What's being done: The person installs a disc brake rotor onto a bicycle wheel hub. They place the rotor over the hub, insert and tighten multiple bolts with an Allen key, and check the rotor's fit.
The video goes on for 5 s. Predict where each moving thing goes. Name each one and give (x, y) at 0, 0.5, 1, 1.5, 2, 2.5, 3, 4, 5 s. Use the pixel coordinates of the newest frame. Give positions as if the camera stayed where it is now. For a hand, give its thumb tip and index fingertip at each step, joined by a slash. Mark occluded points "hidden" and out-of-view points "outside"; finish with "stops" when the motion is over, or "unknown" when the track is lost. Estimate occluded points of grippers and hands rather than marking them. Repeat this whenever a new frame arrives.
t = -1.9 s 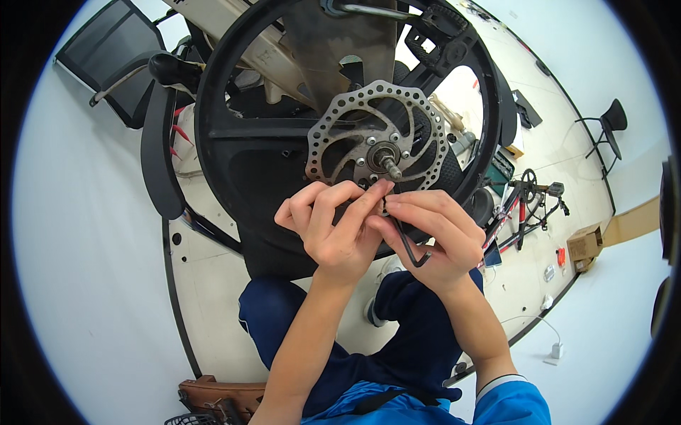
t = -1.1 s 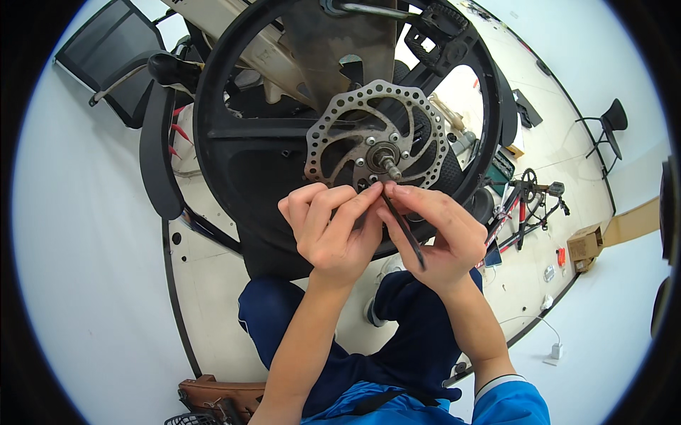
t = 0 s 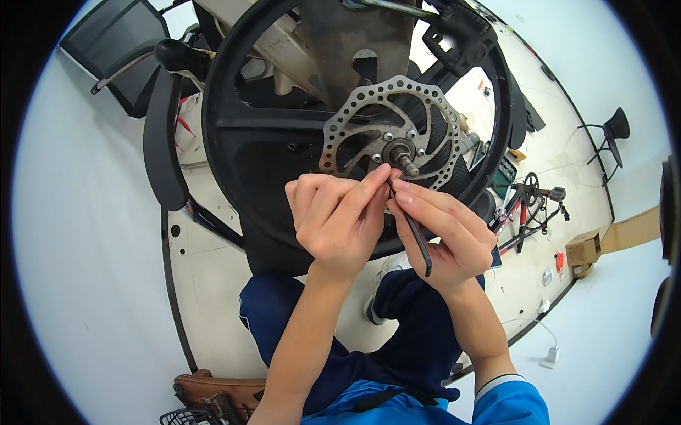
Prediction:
black L-shaped Allen key: (413, 227) (411, 206) (415, 216) (458, 209) (456, 187) (414, 174) (426, 206) (437, 207) (440, 201)
left hand: (388, 179)/(386, 165) (381, 174)/(377, 157) (374, 182)/(383, 157) (385, 171)/(376, 153) (375, 163)/(385, 142) (375, 164)/(376, 149) (392, 166)/(392, 149) (408, 178)/(420, 160) (381, 186)/(410, 152)
right hand: (395, 203)/(400, 189) (393, 187)/(403, 169) (394, 201)/(390, 175) (414, 187)/(429, 166) (421, 172)/(432, 153) (403, 168)/(386, 139) (399, 210)/(424, 177) (413, 236)/(441, 210) (412, 191)/(442, 178)

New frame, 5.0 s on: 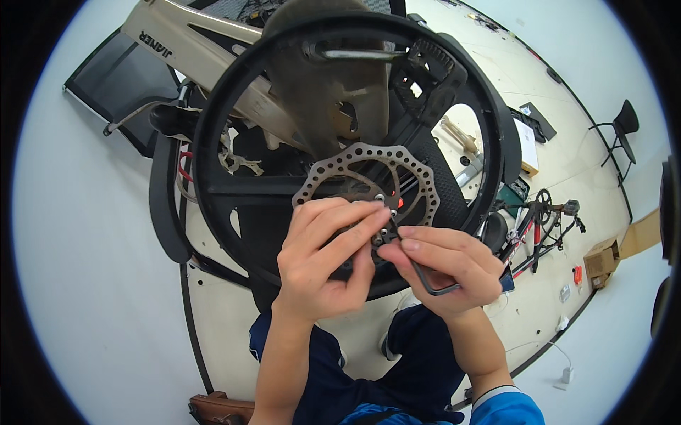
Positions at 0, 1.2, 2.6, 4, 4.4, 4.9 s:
black L-shaped Allen key: (411, 259) (411, 241) (451, 218) (402, 235) (415, 227) (426, 243)
left hand: (357, 244)/(380, 213) (376, 220)/(396, 199) (402, 208)/(411, 195) (458, 297)/(459, 277) (471, 287)/(481, 252) (452, 294)/(468, 276)
right hand: (383, 251)/(407, 240) (395, 274)/(401, 267) (418, 224)/(438, 201) (402, 266)/(414, 240) (424, 245)/(428, 224) (420, 252)/(428, 226)

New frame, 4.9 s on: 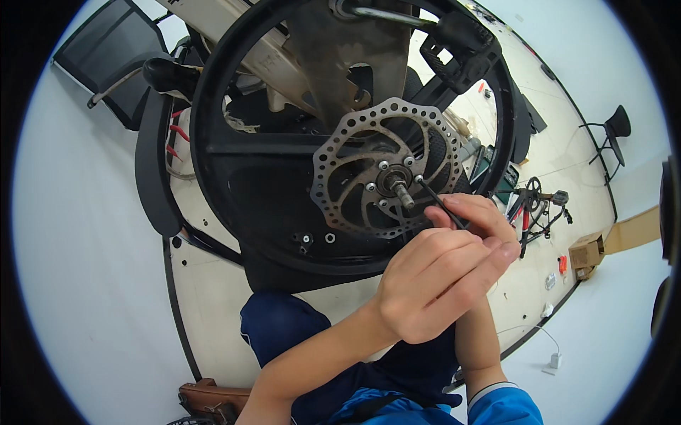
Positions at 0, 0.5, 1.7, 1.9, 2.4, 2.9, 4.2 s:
black L-shaped Allen key: (449, 214) (461, 222) (439, 205) (443, 211) (445, 220) (460, 261) (201, 146)
small silver rotor bolt: (419, 178) (420, 180) (415, 176) (415, 177) (410, 173) (433, 197) hidden
left hand: (475, 267)/(502, 246) (464, 249)/(481, 237) (465, 247)/(484, 238) (459, 249)/(475, 244) (460, 242)/(462, 244) (470, 297)/(481, 290) (211, 137)/(195, 133)
right hand: (439, 224)/(448, 198) (425, 217)/(435, 186) (416, 193)/(423, 176) (416, 192)/(423, 176) (413, 197)/(420, 173) (435, 207)/(443, 192) (353, 250)/(341, 242)

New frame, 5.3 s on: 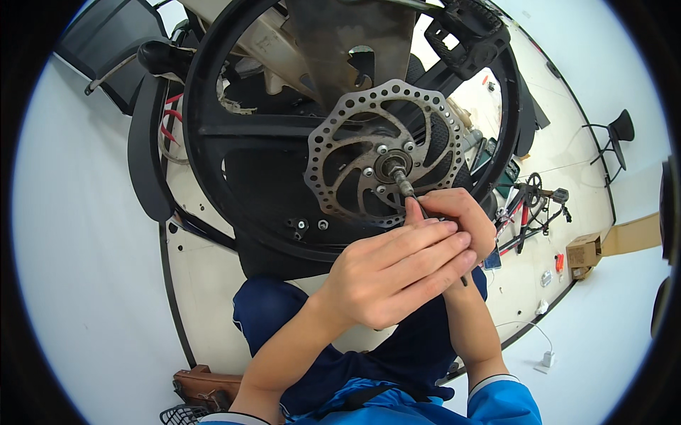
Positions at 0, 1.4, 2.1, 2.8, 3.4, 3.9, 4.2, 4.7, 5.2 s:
black L-shaped Allen key: (434, 231) (434, 227) (434, 230) (432, 232) (430, 234) (473, 312) (463, 286) (432, 246) (421, 231)
small silver rotor bolt: hidden hidden hidden hidden (411, 194) (336, 221) stops
left hand: (446, 266)/(466, 253) (449, 258)/(446, 252) (445, 254)/(449, 247) (436, 262)/(454, 240) (437, 285)/(459, 277) (471, 345)/(485, 333) (462, 318)/(476, 303) (437, 281)/(455, 267) (419, 263)/(441, 248)
right hand: (408, 206)/(424, 202) (402, 193)/(421, 181) (405, 196)/(421, 185) (406, 201)/(420, 187) (404, 199)/(416, 185) (344, 226)/(341, 218) (354, 231)/(352, 216) (396, 209)/(408, 201) (390, 196)/(402, 188)

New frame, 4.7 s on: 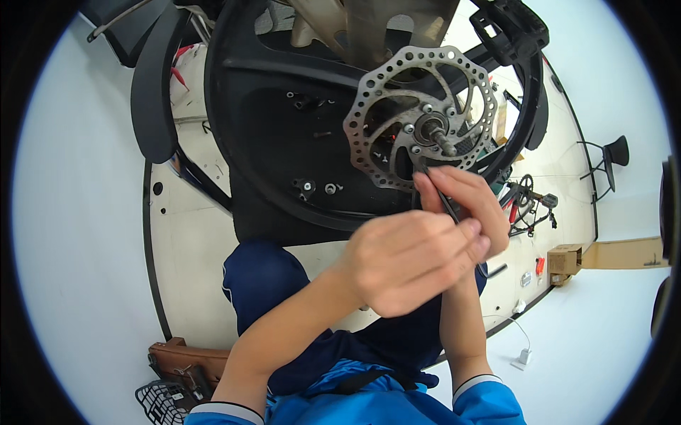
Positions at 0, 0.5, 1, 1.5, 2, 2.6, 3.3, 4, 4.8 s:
black L-shaped Allen key: (455, 217) (446, 201) (444, 199) (446, 207) (446, 212) (440, 217) (445, 223) (461, 263) (443, 219)
left hand: (455, 253)/(480, 239) (439, 234)/(470, 217) (434, 232)/(473, 214) (441, 216)/(452, 211) (440, 235)/(464, 210) (446, 242)/(458, 222) (451, 241)/(460, 222) (475, 329)/(481, 317) (458, 284)/(474, 271)
right hand: (418, 178)/(435, 170) (414, 164)/(430, 156) (412, 164)/(428, 151) (416, 175)/(431, 157) (412, 173)/(427, 153) (407, 170)/(424, 146) (408, 158)/(423, 143) (376, 209)/(379, 197) (421, 221)/(431, 197)

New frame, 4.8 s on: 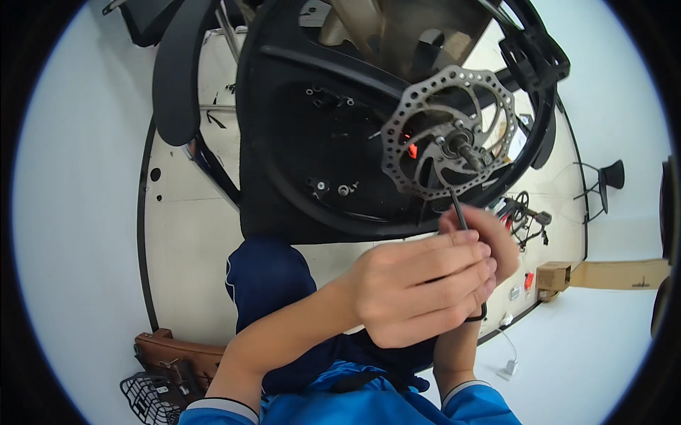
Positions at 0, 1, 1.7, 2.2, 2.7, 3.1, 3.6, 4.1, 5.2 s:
black L-shaped Allen key: (464, 227) (460, 196) (454, 200) (456, 197) (450, 191) (293, 151) (337, 156) (336, 152) (424, 198)
small silver rotor bolt: (439, 140) (439, 140) (439, 140) (440, 140) (440, 137) (434, 140) (432, 140) (437, 159) hidden
left hand: (472, 289)/(490, 277) (466, 222)/(475, 214) (467, 211)/(476, 196) (453, 211)/(470, 204) (442, 213)/(455, 206) (316, 145)/(298, 140) (358, 150)/(344, 135) (356, 146)/(347, 130) (435, 205)/(432, 201)
right hand: (435, 228)/(448, 206) (441, 180)/(455, 161) (440, 181)/(453, 155) (434, 172)/(453, 148) (432, 150)/(447, 128) (432, 147)/(441, 129) (430, 145)/(446, 139) (436, 167)/(445, 162) (454, 192)/(472, 170)

